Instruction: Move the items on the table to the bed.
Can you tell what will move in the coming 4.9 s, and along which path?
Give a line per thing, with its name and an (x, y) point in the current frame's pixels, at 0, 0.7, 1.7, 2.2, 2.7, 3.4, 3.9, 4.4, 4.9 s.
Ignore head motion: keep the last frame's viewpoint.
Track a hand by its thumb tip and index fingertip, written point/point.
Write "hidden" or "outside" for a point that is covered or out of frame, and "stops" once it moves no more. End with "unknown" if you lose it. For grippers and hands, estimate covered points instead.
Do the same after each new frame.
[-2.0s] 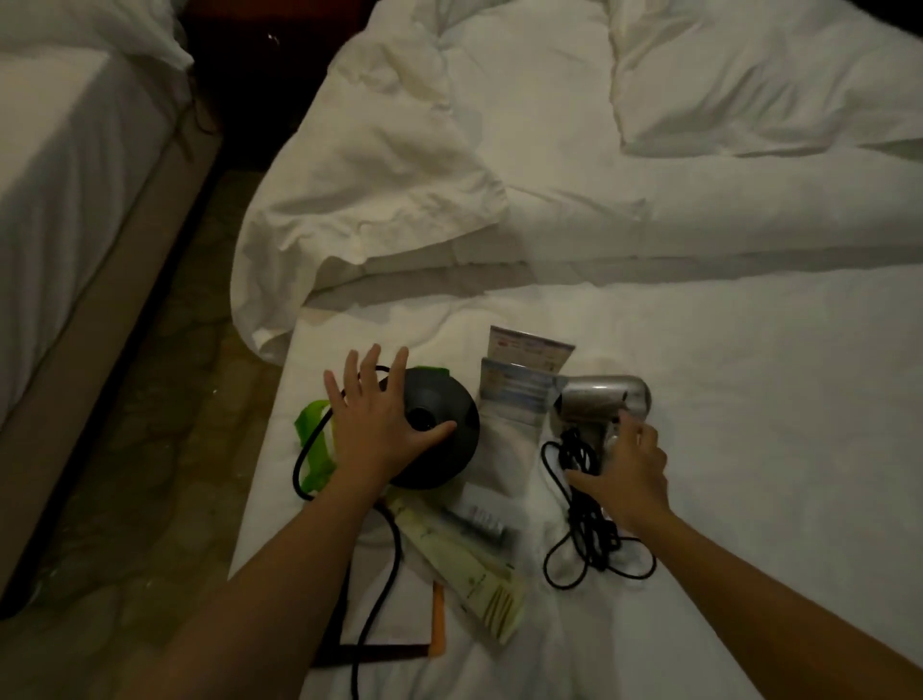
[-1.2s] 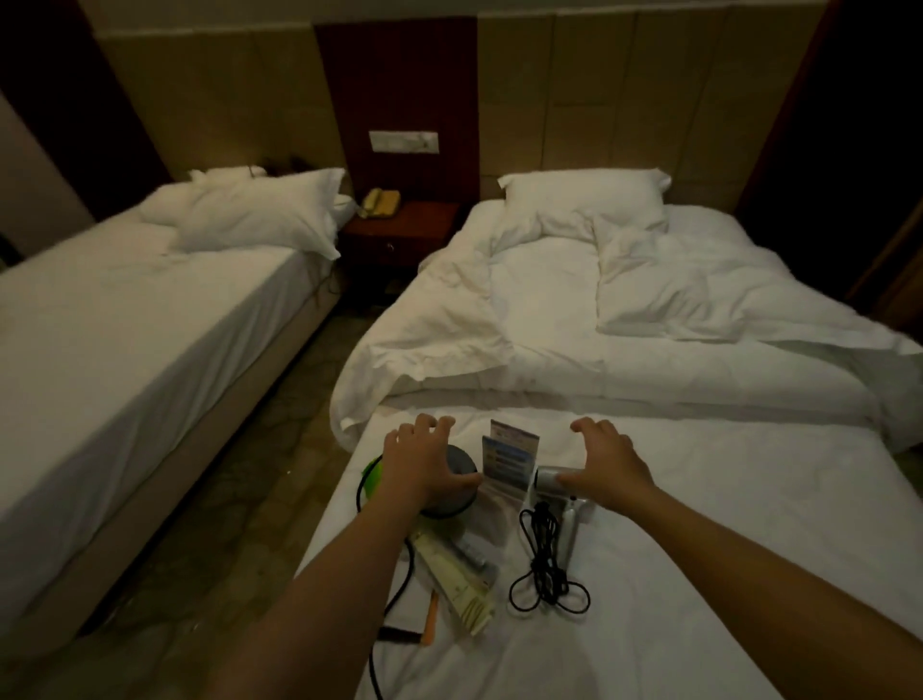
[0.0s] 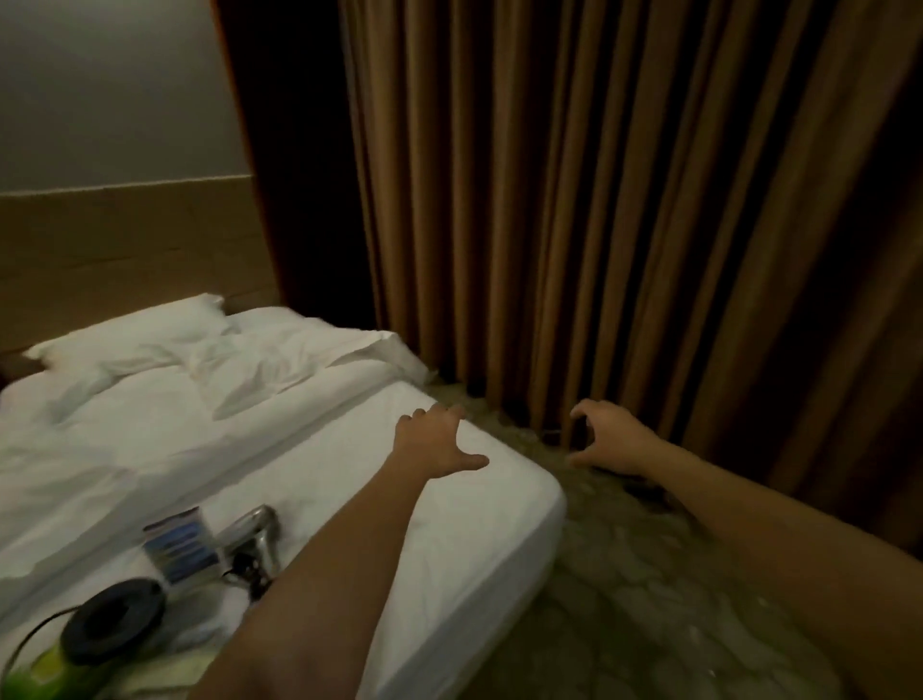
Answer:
left hand: (488, 456)/(462, 411) outside/(908, 418) outside outside outside outside outside outside outside
right hand: (560, 460)/(567, 412) outside outside outside outside outside outside outside outside

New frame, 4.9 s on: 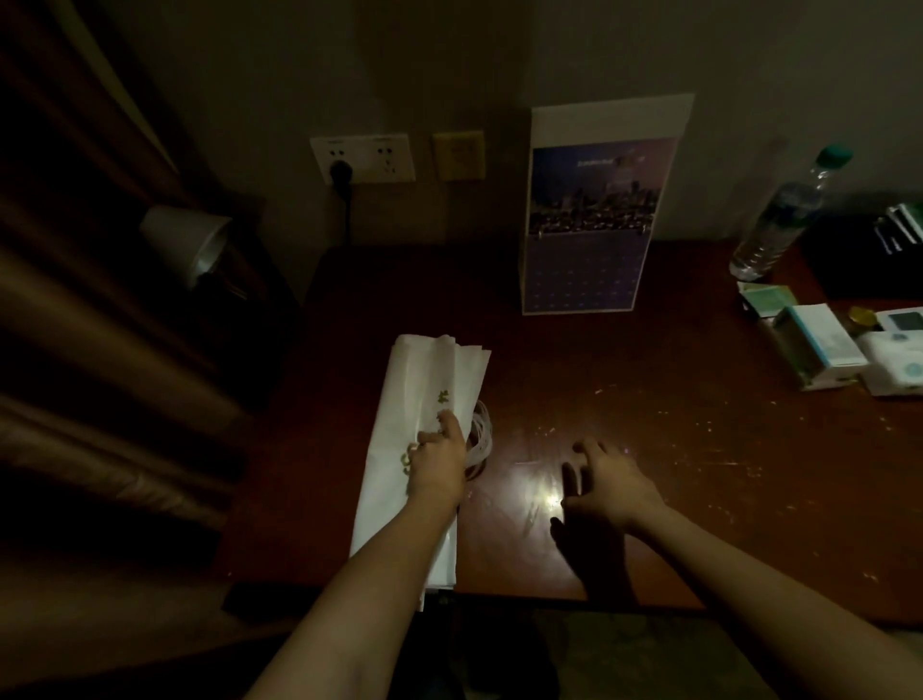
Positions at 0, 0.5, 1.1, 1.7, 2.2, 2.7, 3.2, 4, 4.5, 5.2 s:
stack of white bags: (415, 459) (408, 441) (412, 332) (464, 304) (461, 311) (466, 309) (556, 348) outside hidden hidden
purple desk calendar: (597, 209) (597, 209) (597, 209) (597, 209) (594, 223) (621, 254) (792, 368) hidden hidden hidden
left hand: (448, 466)/(437, 409) (409, 420)/(410, 377) (416, 289)/(411, 253) (470, 260)/(458, 233) (462, 265)/(456, 237) (468, 257)/(465, 221) (564, 298)/(582, 257) outside unknown
right hand: (561, 499)/(571, 438) (563, 467)/(579, 409) (605, 345)/(638, 284) (626, 224)/(664, 167) (635, 225)/(637, 209) (673, 246)/(673, 226) (896, 393)/(922, 369) unknown

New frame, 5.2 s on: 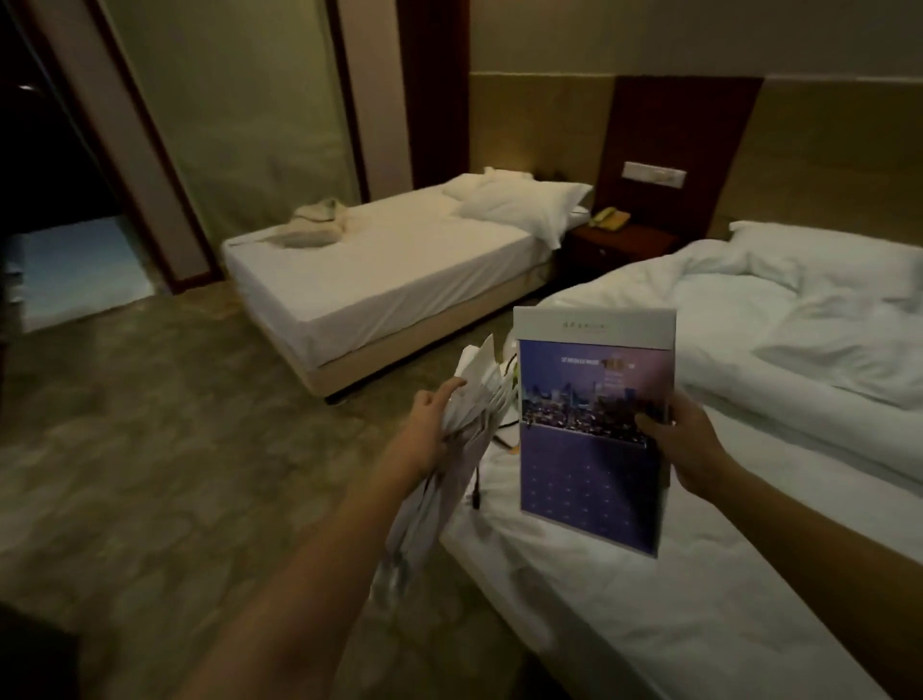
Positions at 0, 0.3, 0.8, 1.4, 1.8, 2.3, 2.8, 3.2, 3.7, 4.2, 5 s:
stack of white bags: (447, 465) (506, 391) (526, 356) (543, 372) (542, 380) (542, 380) (542, 380) (542, 380) (542, 380) hidden hidden
purple desk calendar: (594, 426) (624, 377) (602, 364) (624, 388) (627, 392) (627, 392) (627, 392) (627, 392) (627, 392) hidden hidden
left hand: (451, 439)/(463, 381) (507, 372)/(521, 337) (529, 342)/(538, 318) (560, 364)/(564, 327) (564, 362)/(574, 328) (565, 330)/(577, 294) (565, 331)/(584, 294) (575, 385)/(619, 347) outside unknown
right hand: (637, 420)/(634, 393) (657, 363)/(656, 345) (625, 351)/(626, 338) (617, 377)/(661, 356) (614, 368)/(646, 350) (612, 343)/(642, 319) (609, 347)/(651, 317) (604, 428)/(673, 402) outside unknown

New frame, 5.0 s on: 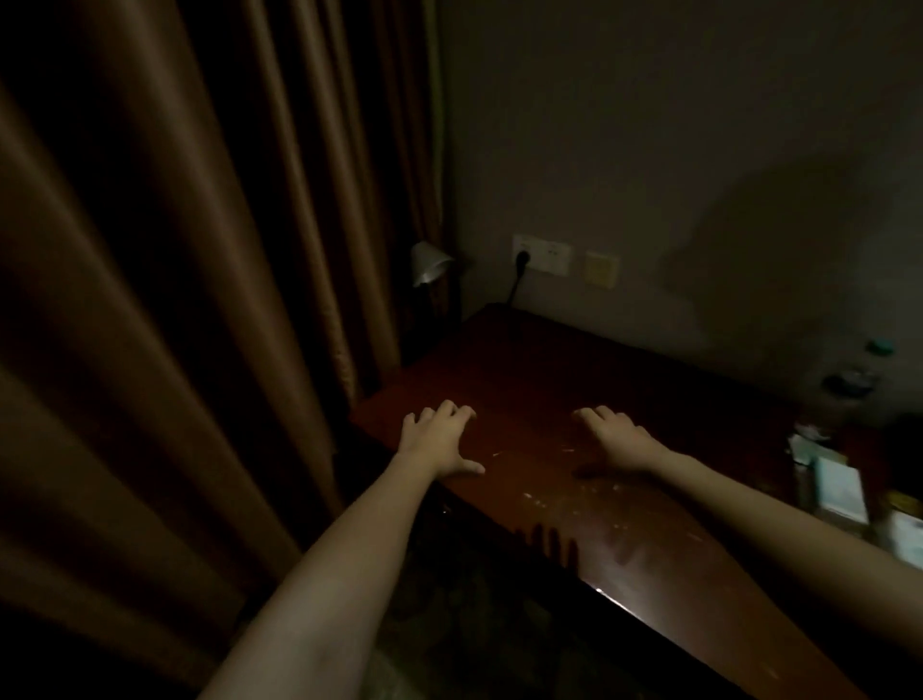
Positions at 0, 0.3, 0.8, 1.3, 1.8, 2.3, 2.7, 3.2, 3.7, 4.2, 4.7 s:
bundle of small white and blue boxes: (838, 492) (838, 492) (838, 492) (838, 492) (823, 486) (821, 499) (915, 503) (921, 520) stops
small green and yellow sachets: (812, 450) (812, 450) (812, 450) (812, 450) (812, 450) (812, 450) (812, 450) (812, 450) (819, 472) (817, 477) (818, 481)
left hand: (484, 467)/(472, 412) (570, 431)/(563, 384) (663, 422)/(671, 384) (727, 449)/(734, 412) (725, 471)/(729, 431) (723, 469)/(725, 428) (785, 481)/(797, 440) (818, 491)/(828, 440) (814, 493)/(825, 451) (809, 495)/(809, 458) (813, 498)/(806, 461)
right hand: (575, 471)/(573, 408) (661, 443)/(667, 391) (754, 458)/(790, 420) (798, 474)/(867, 451) (792, 502)/(859, 489) (797, 517)/(857, 500) (894, 530)/outside (915, 547)/outside (911, 547)/outside stops

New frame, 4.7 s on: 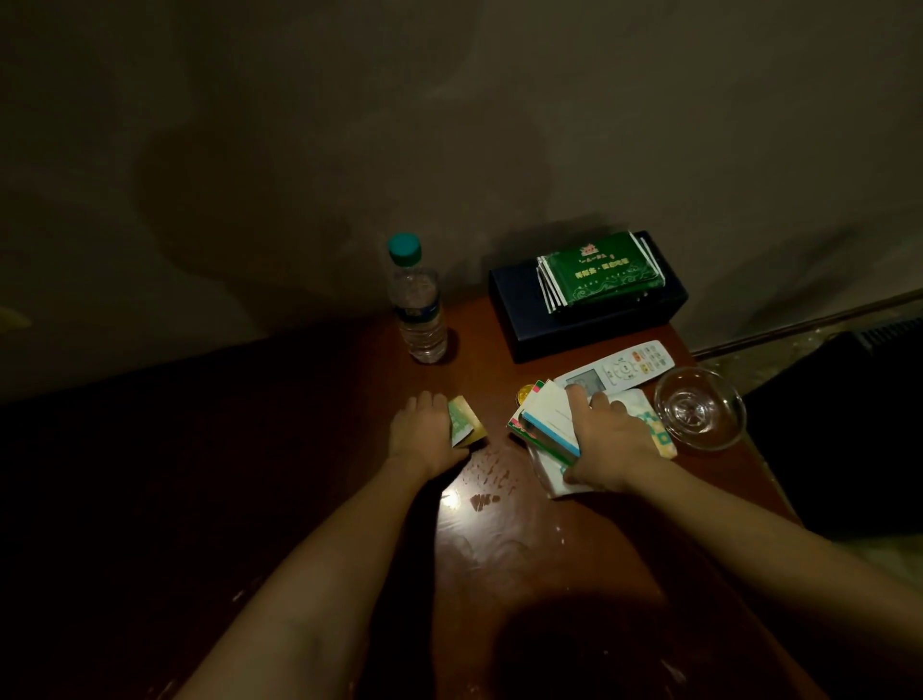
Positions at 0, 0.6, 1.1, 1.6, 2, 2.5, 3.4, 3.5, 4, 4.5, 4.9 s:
bundle of small white and blue boxes: (548, 421) (548, 420) (578, 466) outside hidden hidden hidden hidden hidden hidden hidden
small green and yellow sachets: (463, 421) (447, 416) (422, 442) outside hidden hidden hidden hidden hidden hidden hidden
left hand: (469, 448)/(442, 400) (446, 448)/(425, 394) (410, 495)/(399, 415) outside/(805, 697) unknown
right hand: (560, 471)/(567, 389) (564, 476)/(569, 393) (566, 566)/(609, 443) outside unknown

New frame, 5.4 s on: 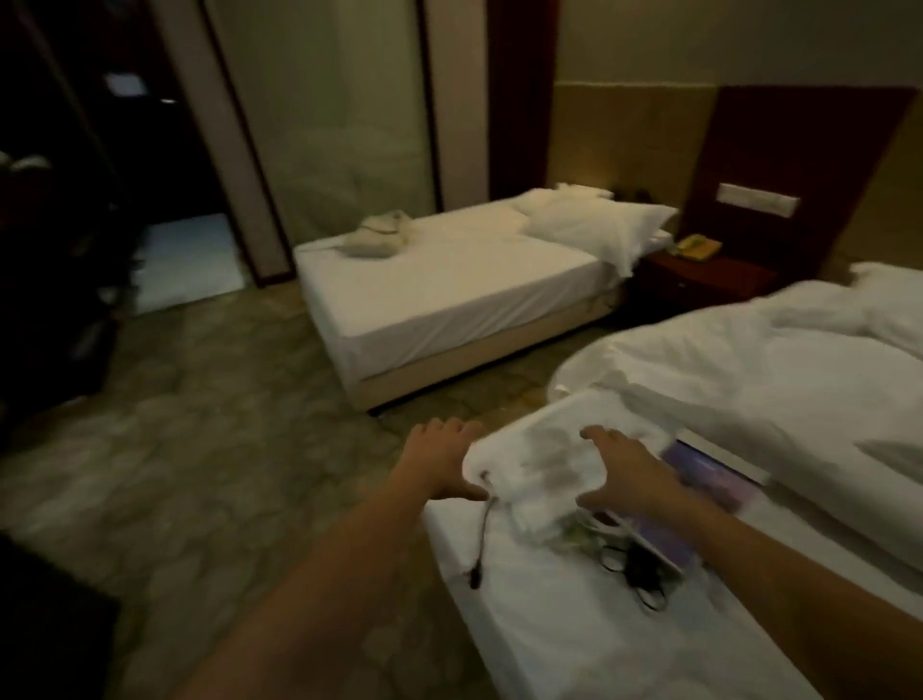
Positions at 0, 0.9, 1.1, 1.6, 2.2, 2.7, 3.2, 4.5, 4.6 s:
left hand: (490, 491)/(480, 420) outside outside unknown
right hand: (569, 500)/(577, 429) outside outside unknown

